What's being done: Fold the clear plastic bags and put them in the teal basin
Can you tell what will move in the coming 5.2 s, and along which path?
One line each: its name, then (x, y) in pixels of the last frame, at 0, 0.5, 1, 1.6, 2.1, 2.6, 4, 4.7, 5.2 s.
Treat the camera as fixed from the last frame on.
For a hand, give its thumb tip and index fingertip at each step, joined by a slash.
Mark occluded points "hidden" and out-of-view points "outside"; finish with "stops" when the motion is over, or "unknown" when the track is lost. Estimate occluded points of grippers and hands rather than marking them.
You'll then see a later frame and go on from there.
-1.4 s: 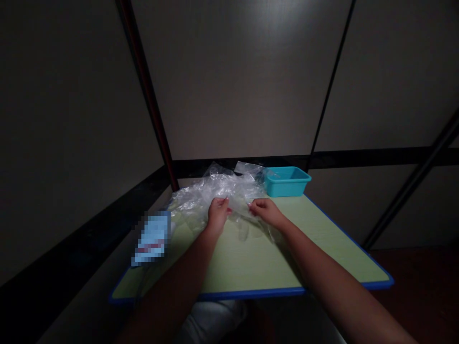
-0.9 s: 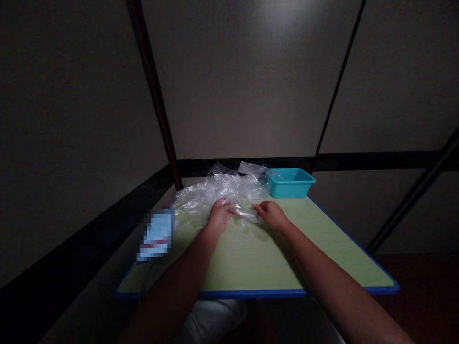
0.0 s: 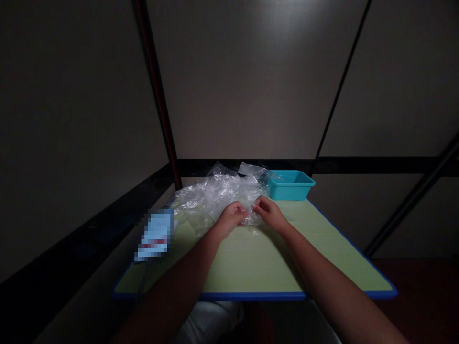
clear plastic bag: (250, 215) (256, 212) (254, 218) (250, 230) (261, 230) (268, 250) (256, 253) (260, 258) (257, 258)
left hand: (251, 212)/(243, 212) (256, 221)/(252, 218) (244, 202)/(241, 206) (250, 211)/(247, 213) (241, 214)/(237, 217) (274, 269)/(265, 240) (251, 236)/(248, 217) (251, 245)/(249, 225) (253, 239)/(252, 226)
right hand: (252, 206)/(257, 209) (262, 196)/(263, 202) (268, 192)/(267, 201) (256, 205)/(256, 204) (289, 212)/(293, 220) (286, 229)/(286, 236) unknown

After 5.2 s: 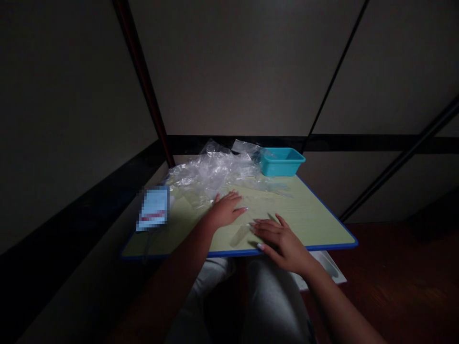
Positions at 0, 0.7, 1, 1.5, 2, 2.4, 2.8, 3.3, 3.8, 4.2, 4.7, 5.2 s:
clear plastic bag: (249, 225) (253, 220) (255, 218) (251, 216) (251, 218) (255, 221) (256, 218) (252, 217) (249, 219) (254, 216) (248, 223) (254, 221)
left hand: (245, 210)/(245, 199) (254, 222)/(255, 212) (253, 224)/(258, 209) (244, 199)/(245, 189) (251, 215)/(254, 198) (251, 220)/(251, 203) (253, 224)/(252, 206) (257, 231)/(252, 212) (253, 225)/(244, 206) (260, 225)/(253, 207) (249, 226)/(242, 205) (253, 226)/(248, 206)
right hand: (260, 246)/(251, 234) (261, 225)/(255, 223) (264, 223)/(253, 215) (269, 221)/(260, 211) (258, 232)/(258, 212) (263, 235)/(265, 216) (267, 222)/(266, 205) (258, 215)/(256, 201) (258, 216)/(256, 202) (262, 222)/(258, 206) (261, 220)/(259, 204) (263, 217)/(262, 203)

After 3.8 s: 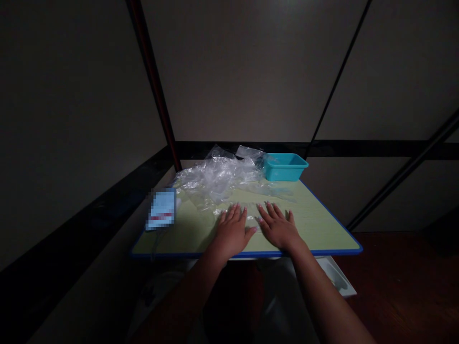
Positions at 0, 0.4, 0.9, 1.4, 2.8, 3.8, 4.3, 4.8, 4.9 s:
clear plastic bag: (252, 222) (257, 220) (251, 226) (257, 224) (267, 226) stops
left hand: (256, 228)/(247, 209) (263, 228)/(255, 210) (252, 228)/(245, 208) (256, 228)/(251, 209) (253, 235)/(257, 222) (264, 247)/(269, 238) (263, 249)/(269, 241) (264, 251)/(267, 238) (263, 249)/(265, 236)
right hand: (260, 219)/(259, 205) (265, 225)/(261, 210) (263, 223)/(262, 207) (266, 220)/(264, 206) (288, 246)/(278, 238) (286, 250)/(278, 242) (281, 251)/(272, 240) (281, 245)/(273, 235) (283, 242)/(275, 235)

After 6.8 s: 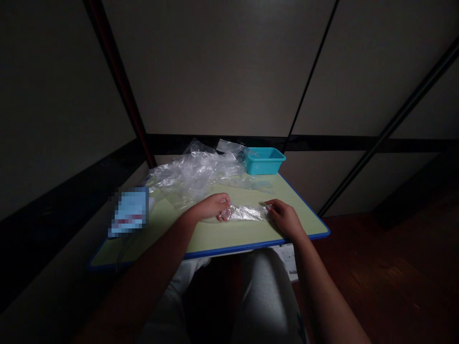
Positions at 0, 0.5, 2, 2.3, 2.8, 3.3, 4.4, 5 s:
left hand: (234, 205)/(229, 207) (233, 223)/(233, 215) (232, 213)/(232, 210) (234, 208)/(233, 207) (234, 213)/(235, 215) (234, 211)/(237, 213) (245, 225)/(255, 214) (245, 226)/(254, 212)

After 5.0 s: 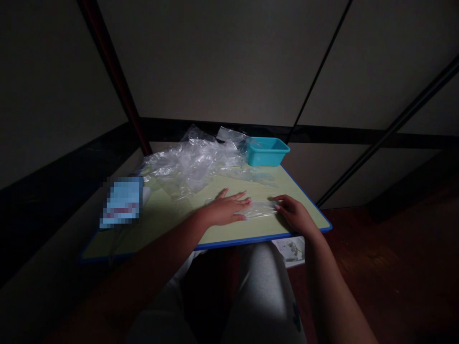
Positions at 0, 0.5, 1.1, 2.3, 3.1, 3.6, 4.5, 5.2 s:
clear plastic bag: (251, 208) (250, 208) (247, 209) (247, 208) (234, 209) (240, 210) (233, 208) (243, 209)
left hand: (245, 219)/(255, 205) (245, 221)/(255, 206) (247, 220)/(254, 204) (245, 215)/(251, 201) (275, 238)/(264, 209) (258, 244)/(255, 217) (277, 222)/(260, 200) (247, 217)/(235, 199)
right hand: (276, 206)/(273, 200) (279, 208)/(276, 201) (248, 217)/(249, 199) (256, 205)/(256, 191) (257, 206)/(256, 191) unknown

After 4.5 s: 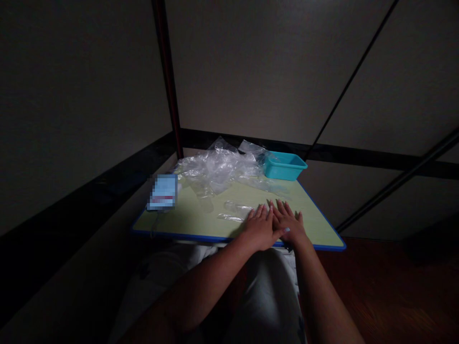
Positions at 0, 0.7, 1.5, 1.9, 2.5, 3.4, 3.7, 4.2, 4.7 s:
clear plastic bag: (248, 212) (257, 215) (259, 213) (248, 212) (255, 215) (254, 215) (252, 215) (249, 214) (248, 214)
left hand: (288, 230)/(274, 209) (261, 221)/(251, 204) (267, 222)/(256, 205) (287, 227)/(273, 211) (250, 219)/(243, 203) (246, 216)/(232, 201) (236, 208)/(231, 201) (233, 206)/(230, 204) (229, 205)/(233, 206)

